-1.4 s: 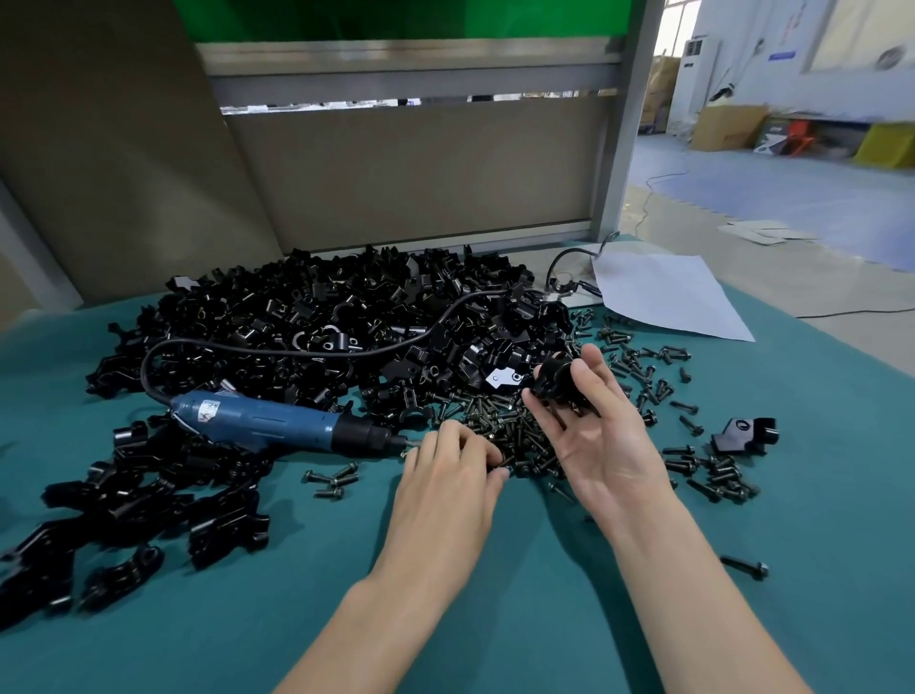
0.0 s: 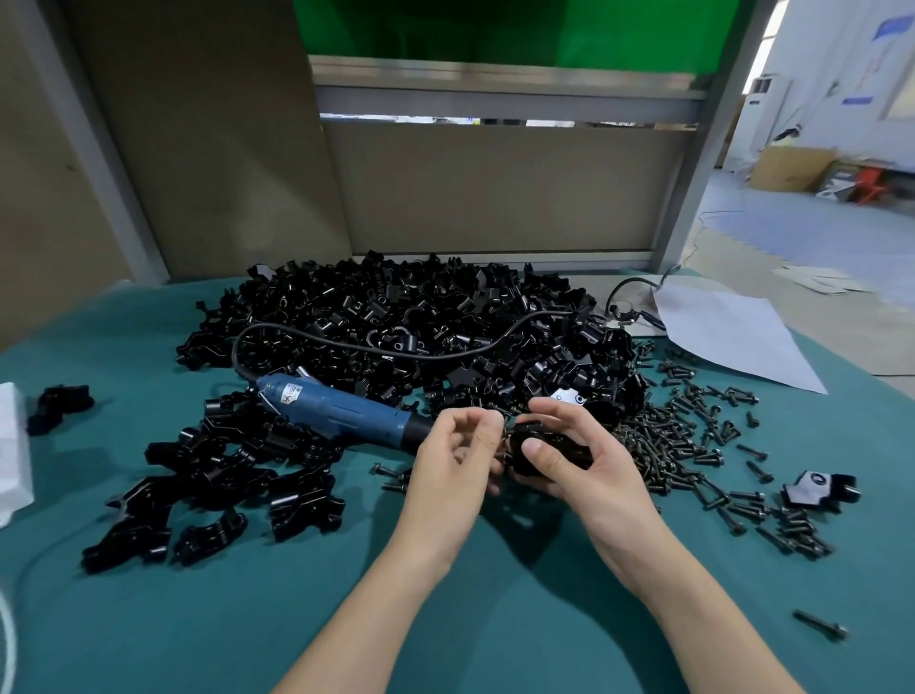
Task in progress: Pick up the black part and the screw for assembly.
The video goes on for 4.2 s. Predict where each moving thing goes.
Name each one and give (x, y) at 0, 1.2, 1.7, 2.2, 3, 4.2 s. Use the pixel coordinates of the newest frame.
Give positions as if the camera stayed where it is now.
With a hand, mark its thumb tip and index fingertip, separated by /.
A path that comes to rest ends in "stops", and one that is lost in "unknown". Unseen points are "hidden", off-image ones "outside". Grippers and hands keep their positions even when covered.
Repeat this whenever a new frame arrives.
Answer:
black two-piece clamp: (546, 449) (547, 455) (551, 454) (579, 426) (694, 411) (546, 450)
dark metal screw: (502, 434) (504, 438) (513, 441) (543, 408) hidden hidden
left hand: (500, 414)/(501, 421) (502, 433)/(512, 470) (506, 443)/(510, 461) (519, 426)/(527, 420) (538, 415)/(570, 391) (521, 462)/(525, 456)
right hand: (525, 442)/(527, 405) (519, 465)/(515, 422) (522, 460)/(519, 421) (576, 420)/(575, 379) (709, 396)/(710, 378) (539, 434)/(534, 397)

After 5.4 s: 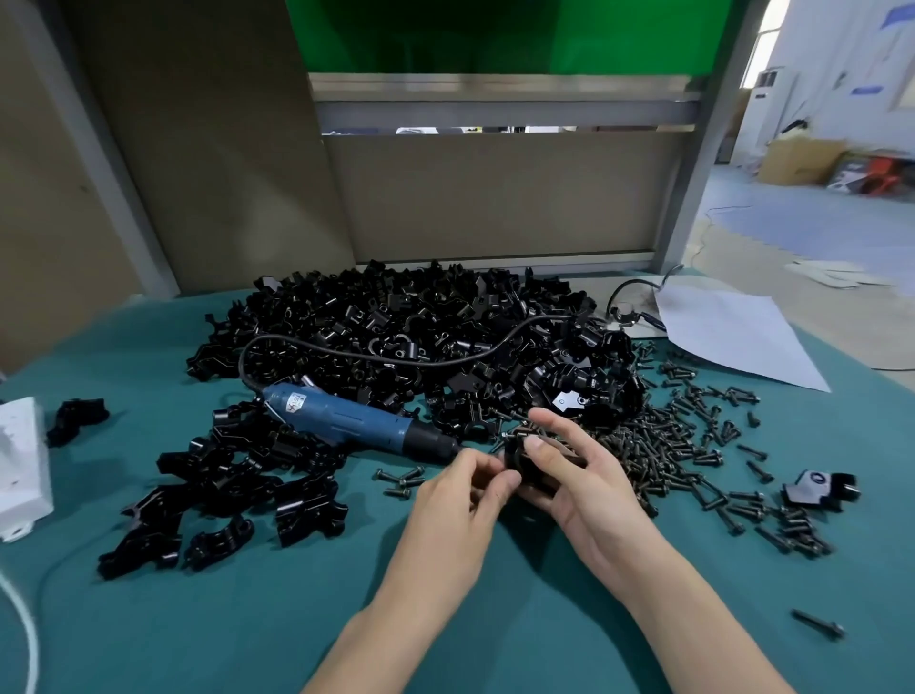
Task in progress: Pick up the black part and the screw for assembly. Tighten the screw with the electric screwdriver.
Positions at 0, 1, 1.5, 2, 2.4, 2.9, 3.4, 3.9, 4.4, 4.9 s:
blue electric screwdriver: (357, 422) (357, 422) (357, 422) (357, 422) (368, 427) (381, 397) (394, 376) (400, 382) (401, 385) (407, 383)
black two-piece clamp: (536, 459) (540, 460) (532, 473) (532, 462) (556, 455) (563, 441) (578, 437) stops
dark metal screw: (503, 469) (502, 468) (498, 489) (504, 472) (516, 460) (529, 445) (545, 441) stops
left hand: (516, 471)/(510, 477) (512, 476)/(509, 498) (510, 499)/(498, 510) (509, 479)/(503, 478) (371, 396)/(355, 424) (387, 369)/(380, 386) (399, 336)/(397, 337) (401, 339)/(401, 343) (407, 349)/(405, 350) (416, 348)/(412, 348)
right hand: (528, 444)/(521, 412) (527, 451)/(522, 413) (510, 462)/(508, 423) (523, 449)/(512, 424) (556, 427)/(539, 414) (559, 421)/(552, 413) (572, 418)/(567, 401) stops

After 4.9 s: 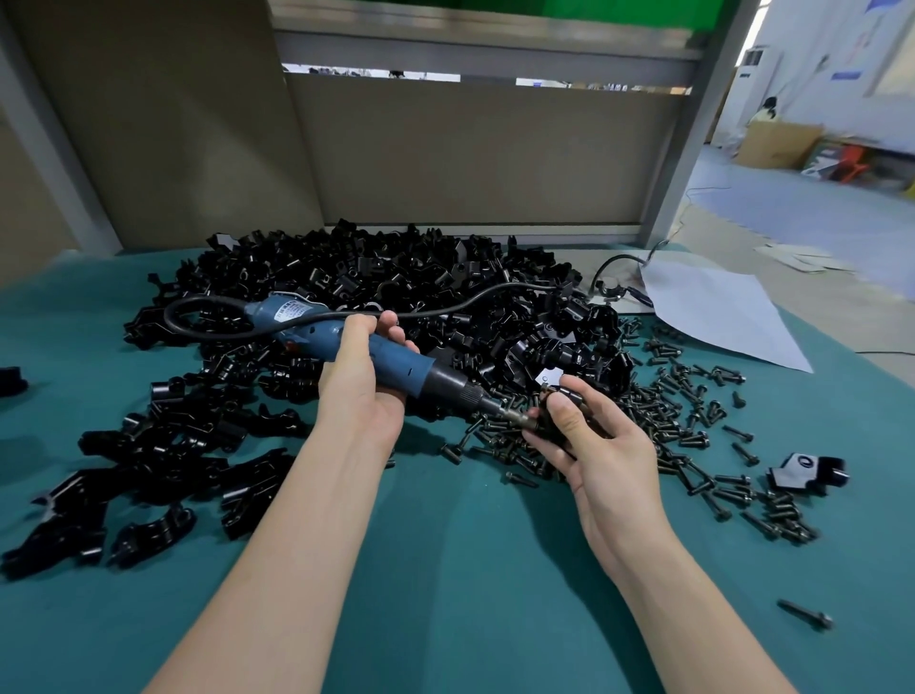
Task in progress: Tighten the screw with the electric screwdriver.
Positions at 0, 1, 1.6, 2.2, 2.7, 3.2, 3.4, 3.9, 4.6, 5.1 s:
blue electric screwdriver: (377, 356) (381, 355) (384, 370) (353, 375) (352, 371) (314, 367) (326, 368) (343, 376) (350, 373) (351, 374)
black two-piece clamp: (559, 418) (557, 421) (557, 421) (548, 407) (551, 403) (573, 407) (540, 417) stops
left hand: (387, 317)/(383, 317) (391, 315)/(389, 319) (395, 330)/(387, 339) (348, 329)/(345, 344) (346, 324)/(342, 339) (304, 315)/(303, 335) (316, 318)/(315, 337) (333, 332)/(328, 349) (345, 327)/(338, 347) (348, 330)/(343, 345)
right hand: (557, 403)/(554, 378) (556, 403)/(552, 383) (552, 403)/(551, 380) (511, 401)/(516, 368) (516, 401)/(522, 370) (537, 403)/(550, 370) (502, 413)/(512, 389) (499, 419)/(507, 392) (505, 416)/(513, 387) (510, 419)/(512, 389)

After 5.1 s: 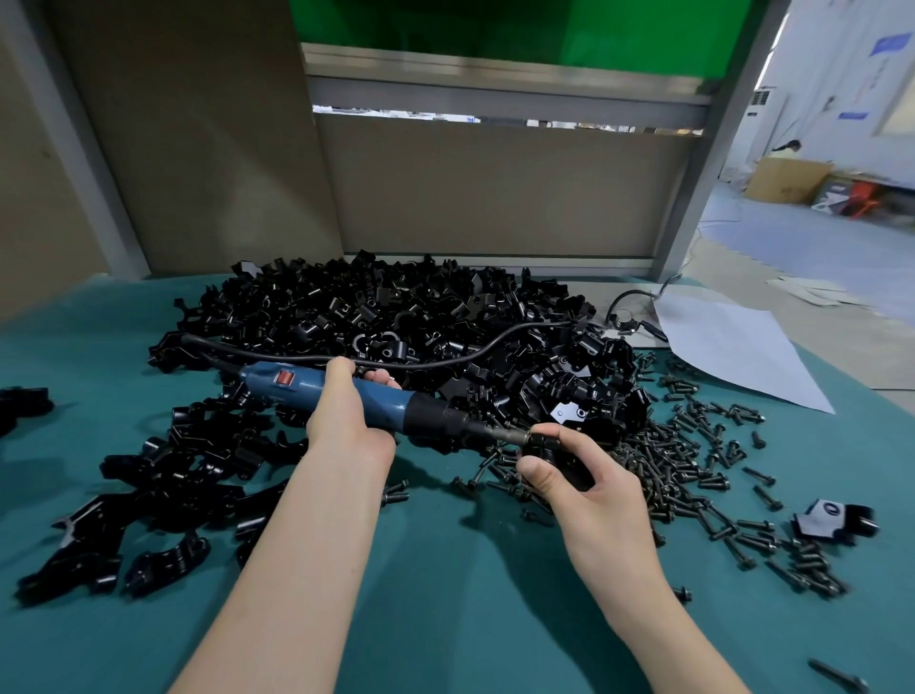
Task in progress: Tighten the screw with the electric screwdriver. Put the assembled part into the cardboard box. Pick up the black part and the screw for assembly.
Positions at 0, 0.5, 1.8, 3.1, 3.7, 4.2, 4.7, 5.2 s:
blue electric screwdriver: (367, 403) (369, 400) (338, 436) (326, 425) stops
black two-piece clamp: (556, 461) (558, 462) (580, 491) hidden hidden hidden hidden hidden
black clamp half: hidden hidden hidden (600, 426) (619, 419) (571, 423) (567, 441) (549, 470)
left hand: (367, 360)/(361, 375) (370, 360)/(363, 371) (361, 386)/(319, 365) (513, 510)/(501, 465) (507, 488)/(501, 454) (398, 427)/(395, 399) (439, 442)/(436, 421) (482, 459)/(482, 451)
right hand: (529, 457)/(530, 425) (521, 460)/(531, 428) (565, 470)/(560, 450) (593, 424)/(606, 401) (591, 419)/(619, 389) (570, 421)/(560, 407) (531, 447)/(543, 405) (536, 488)/(530, 440)

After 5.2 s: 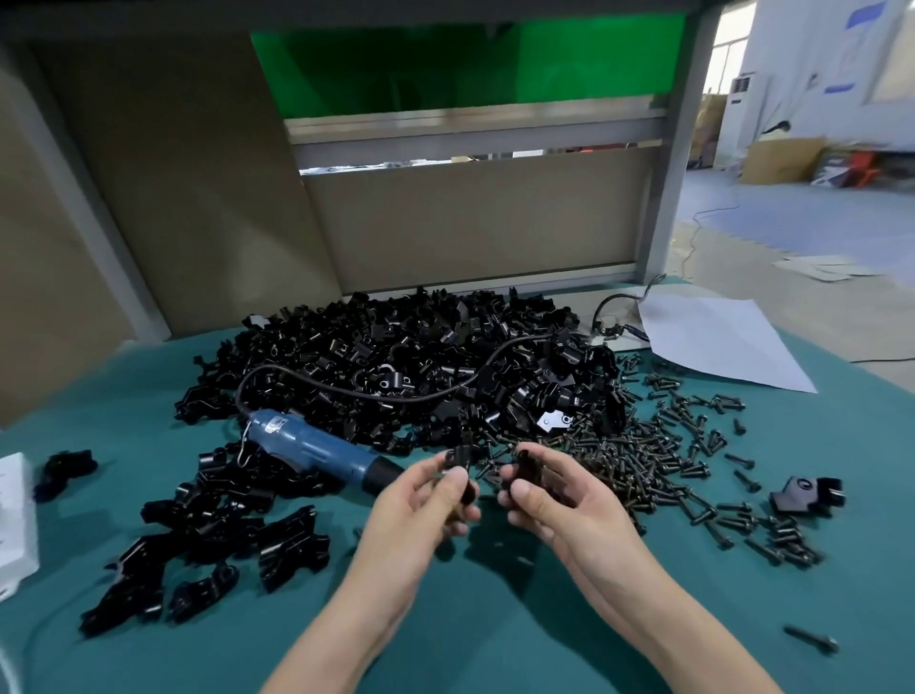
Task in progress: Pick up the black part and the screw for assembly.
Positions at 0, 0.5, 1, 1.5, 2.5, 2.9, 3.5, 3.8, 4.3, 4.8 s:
black clamp half: (529, 474) (507, 493) (511, 500) (518, 504) (614, 453) (526, 491) (522, 500) (520, 510) stops
black clamp half: (457, 469) (467, 476) (488, 490) (495, 493) (597, 437) (505, 484) (499, 494) (496, 503) stops
dark metal screw: hidden hidden hidden hidden (520, 490) (471, 470) (479, 474) (480, 488) stops
left hand: (464, 469)/(468, 463) (480, 507)/(464, 451) (472, 483)/(486, 489) (481, 482)/(508, 504) (515, 486)/(528, 471) (458, 475)/(463, 450) (469, 483)/(476, 463) (476, 485)/(478, 501) (465, 483)/(478, 517) (471, 494)/(479, 509)
right hand: (516, 491)/(512, 449) (508, 487)/(490, 459) (481, 514)/(478, 467) (484, 512)/(477, 467) (622, 424)/(586, 415) (502, 486)/(500, 455) (496, 506)/(492, 473) (486, 516)/(482, 481) stops

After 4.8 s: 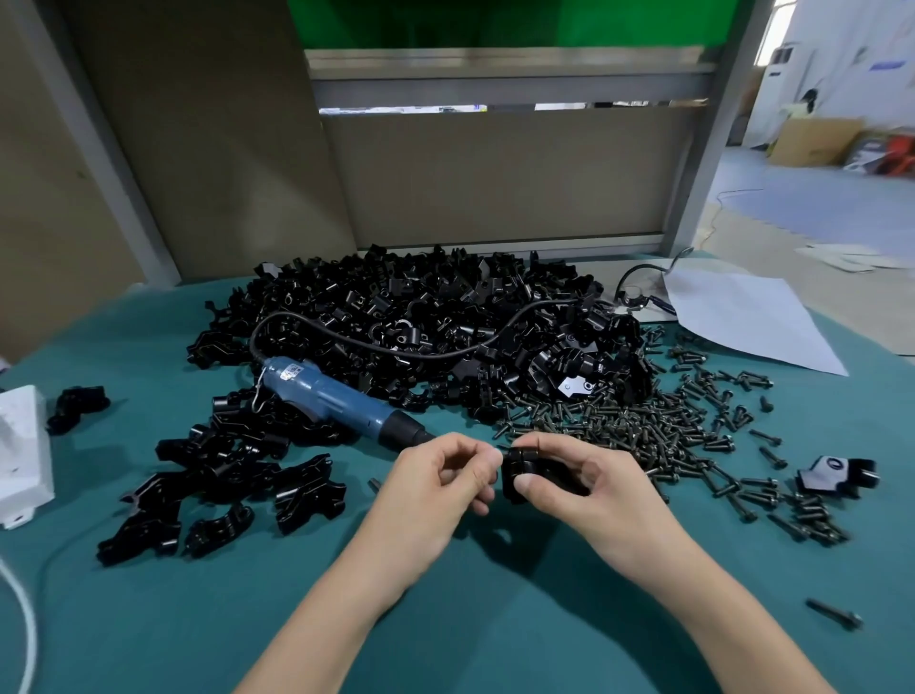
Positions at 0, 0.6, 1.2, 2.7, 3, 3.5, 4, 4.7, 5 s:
black clamp half: (545, 474) (645, 402) (571, 435) (550, 458) (552, 457) (557, 461) stops
black clamp half: (522, 467) (630, 391) (553, 427) (536, 448) (537, 447) (544, 451) stops
dark metal screw: (500, 454) hidden hidden (517, 431) (517, 433) (520, 436) (512, 449) stops
dark metal screw: hidden hidden (525, 420) (516, 465) (516, 463) (519, 475) (516, 477) (515, 465) (517, 476)
left hand: (494, 452)/(501, 467) (509, 411)/(516, 402) (521, 420)/(520, 411) (534, 458)/(521, 474) (540, 455)/(519, 478) (529, 480)/(538, 476) (523, 465)/(521, 490) (519, 464)/(514, 506) (526, 479)/(517, 496)
right hand: (512, 479)/(507, 442) (654, 386)/(639, 384) (573, 419)/(540, 416) (541, 440)/(514, 440) (540, 441)/(517, 437) (544, 443)/(522, 437) (534, 448)/(516, 441) (531, 453)/(520, 426) (528, 453)/(518, 435)

